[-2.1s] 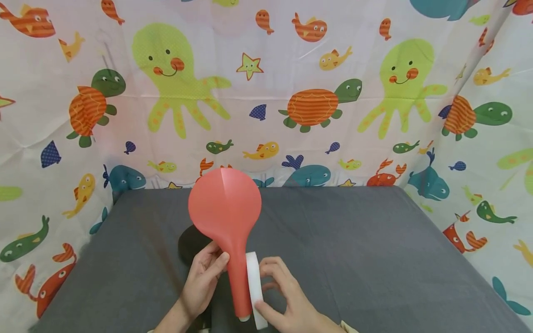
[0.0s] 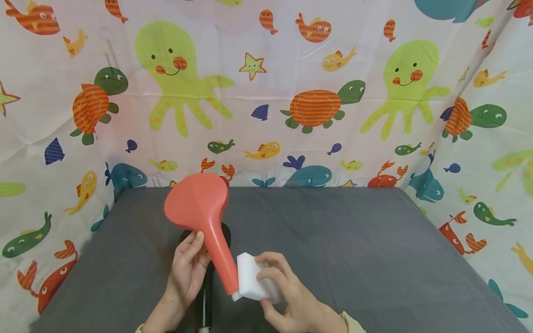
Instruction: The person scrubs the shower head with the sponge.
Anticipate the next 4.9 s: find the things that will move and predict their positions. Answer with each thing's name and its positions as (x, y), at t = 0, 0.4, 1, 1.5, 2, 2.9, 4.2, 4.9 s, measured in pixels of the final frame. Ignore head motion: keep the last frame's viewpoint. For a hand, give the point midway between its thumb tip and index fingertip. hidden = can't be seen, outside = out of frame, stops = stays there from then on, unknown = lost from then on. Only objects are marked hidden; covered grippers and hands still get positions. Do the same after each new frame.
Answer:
red shower head: (202, 215) (207, 215) (208, 217) (210, 216) (226, 219) (266, 242) (268, 299) (268, 299)
black shower head: (206, 291) (206, 291) (206, 291) (206, 291) (206, 291) (206, 291) (206, 291) (206, 251)
white sponge: (253, 278) (232, 306) (221, 312) (247, 299) (260, 297) (306, 281) (308, 292) (304, 282)
left hand: (210, 227) (218, 230) (223, 234) (221, 234) (230, 240) (268, 253) (243, 250) (206, 272)
right hand: (261, 288) (245, 309) (233, 330) (253, 308) (265, 309) (307, 287) (313, 278) (300, 284)

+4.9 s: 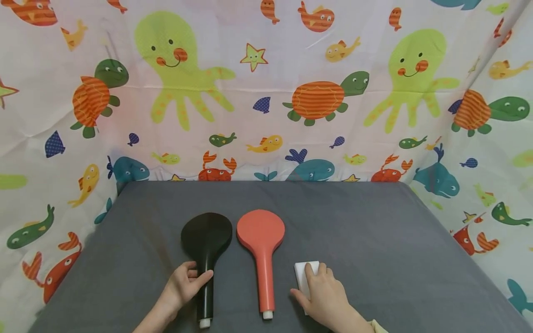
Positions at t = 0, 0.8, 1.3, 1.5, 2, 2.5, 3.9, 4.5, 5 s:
black shower head: (207, 245) (217, 222) (255, 216) (253, 248) (264, 219) (255, 250) (263, 213) (258, 239) (238, 223)
white sponge: (305, 277) (302, 252) (245, 251) (253, 224) (242, 244) (260, 210) (250, 239) (280, 202) (252, 244)
left hand: (207, 265) (224, 258) (246, 268) (250, 273) (250, 277) (253, 281) (254, 276) (252, 275) (245, 273)
right hand: (301, 278) (300, 254) (253, 266) (260, 241) (253, 257) (266, 228) (257, 252) (283, 221) (261, 259)

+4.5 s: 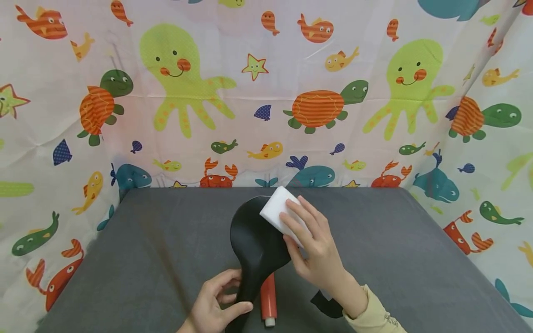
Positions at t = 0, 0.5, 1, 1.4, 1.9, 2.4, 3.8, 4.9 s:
black shower head: (258, 248) (239, 230) (245, 228) (253, 248) (238, 233) (245, 240) (249, 245) (262, 256)
white sponge: (280, 211) (252, 252) (245, 257) (271, 211) (258, 240) (278, 218) (275, 217) (299, 210)
left hand: (253, 282) (245, 280) (246, 281) (250, 283) (246, 278) (243, 280) (243, 290) (249, 290)
right hand: (282, 229) (261, 267) (256, 269) (276, 229) (267, 255) (277, 237) (283, 232) (306, 214)

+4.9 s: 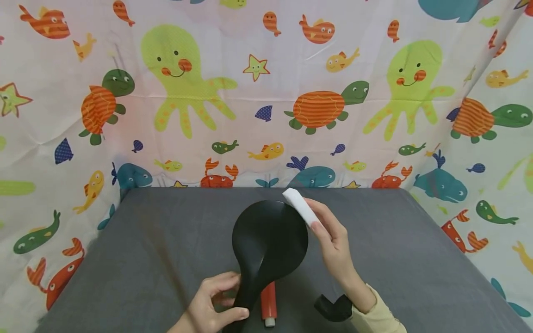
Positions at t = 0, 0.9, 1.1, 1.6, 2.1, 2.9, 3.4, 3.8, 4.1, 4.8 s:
black shower head: (264, 253) (263, 251) (262, 250) (263, 255) (265, 251) (263, 254) (252, 263) (247, 268) (279, 232) (279, 234)
white sponge: (301, 207) (300, 209) (301, 212) (282, 214) (304, 217) (287, 215) (262, 231) (252, 240) (247, 245) (241, 254)
left hand: (251, 287) (249, 284) (246, 281) (242, 280) (240, 277) stops
right hand: (308, 211) (305, 211) (307, 213) (291, 221) (305, 216) (291, 224) (268, 249) (259, 258) (257, 262) (256, 267)

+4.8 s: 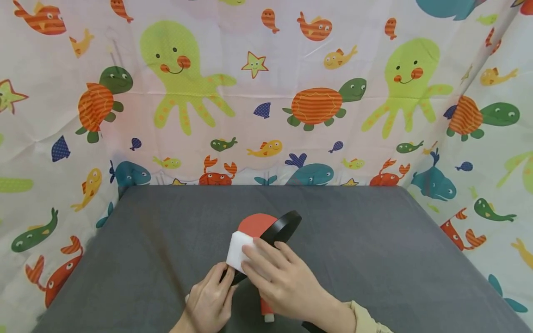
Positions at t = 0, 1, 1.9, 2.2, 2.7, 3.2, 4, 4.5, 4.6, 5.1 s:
black shower head: (278, 230) (247, 228) (252, 258) (253, 243) (249, 249) (247, 237) (249, 237) (250, 256) (254, 252) (237, 232)
white sponge: (240, 251) (286, 221) (249, 231) (275, 207) (254, 231) (272, 223) (278, 214) (245, 229) (251, 217) (257, 233)
left hand: (240, 271) (236, 260) (253, 282) (250, 277) (248, 275) (242, 268) (245, 269) (252, 275) (253, 276) (244, 262)
right hand: (255, 263) (290, 220) (255, 245) (274, 221) (258, 240) (274, 231) (279, 223) (252, 238) (257, 228) (261, 240)

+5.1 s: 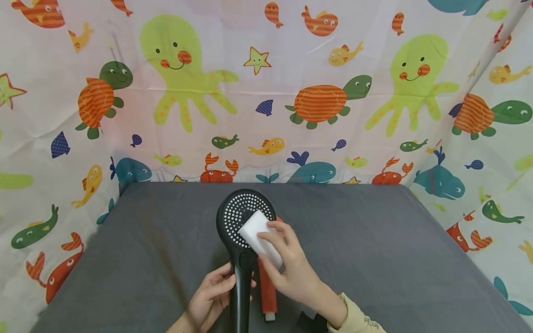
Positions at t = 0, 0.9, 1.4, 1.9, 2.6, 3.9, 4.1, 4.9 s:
black shower head: (238, 235) (223, 223) (218, 223) (219, 223) (216, 229) (208, 225) (218, 231) (215, 229)
white sponge: (258, 236) (239, 264) (243, 309) (238, 261) (241, 256) (248, 296) (247, 268) (238, 283)
left hand: (245, 265) (230, 262) (227, 256) (230, 259) (230, 260) (227, 253) (232, 259) (233, 257)
right hand: (262, 243) (244, 279) (254, 315) (244, 275) (246, 272) (253, 299) (252, 276) (246, 293)

